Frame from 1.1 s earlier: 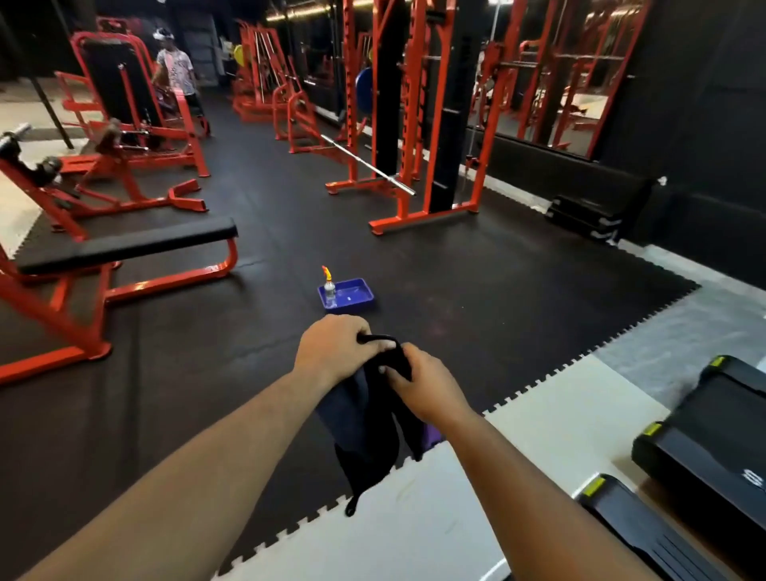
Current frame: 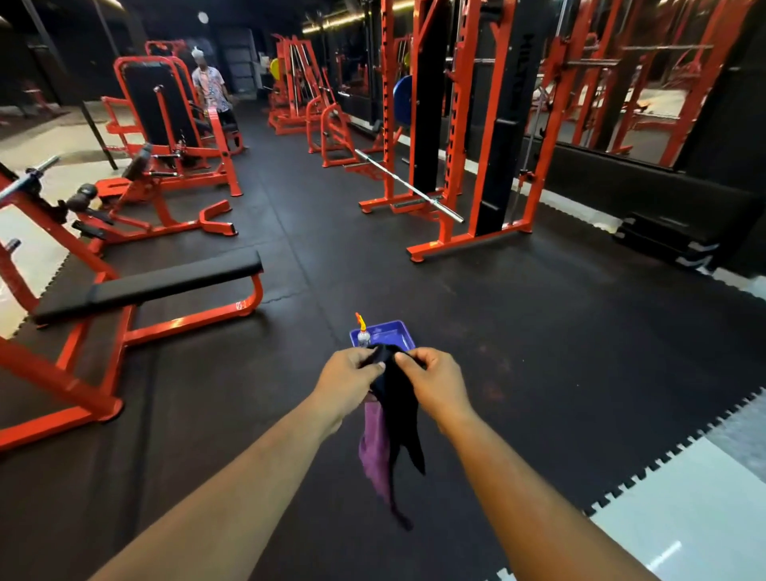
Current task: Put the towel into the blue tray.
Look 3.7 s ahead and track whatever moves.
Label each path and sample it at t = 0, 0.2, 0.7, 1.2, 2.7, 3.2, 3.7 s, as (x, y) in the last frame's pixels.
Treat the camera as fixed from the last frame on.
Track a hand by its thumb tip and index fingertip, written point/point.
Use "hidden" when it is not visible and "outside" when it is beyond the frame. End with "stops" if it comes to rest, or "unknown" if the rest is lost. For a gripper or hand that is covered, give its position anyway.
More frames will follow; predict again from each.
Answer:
purple and black towel: (389, 419) (390, 364) (352, 313) (388, 243) (401, 257) (398, 287) (387, 305)
left hand: (379, 367)/(390, 365) (401, 337)/(397, 339) (349, 273)/(361, 273) (364, 225)/(367, 225) (383, 256)/(385, 257) (385, 288)/(385, 291) (379, 310)/(377, 309)
right hand: (399, 354)/(400, 371) (396, 330)/(385, 340) (379, 294)/(389, 290) (407, 230)/(415, 219) (417, 252)/(413, 253) (413, 284)/(409, 285) (405, 307)/(403, 308)

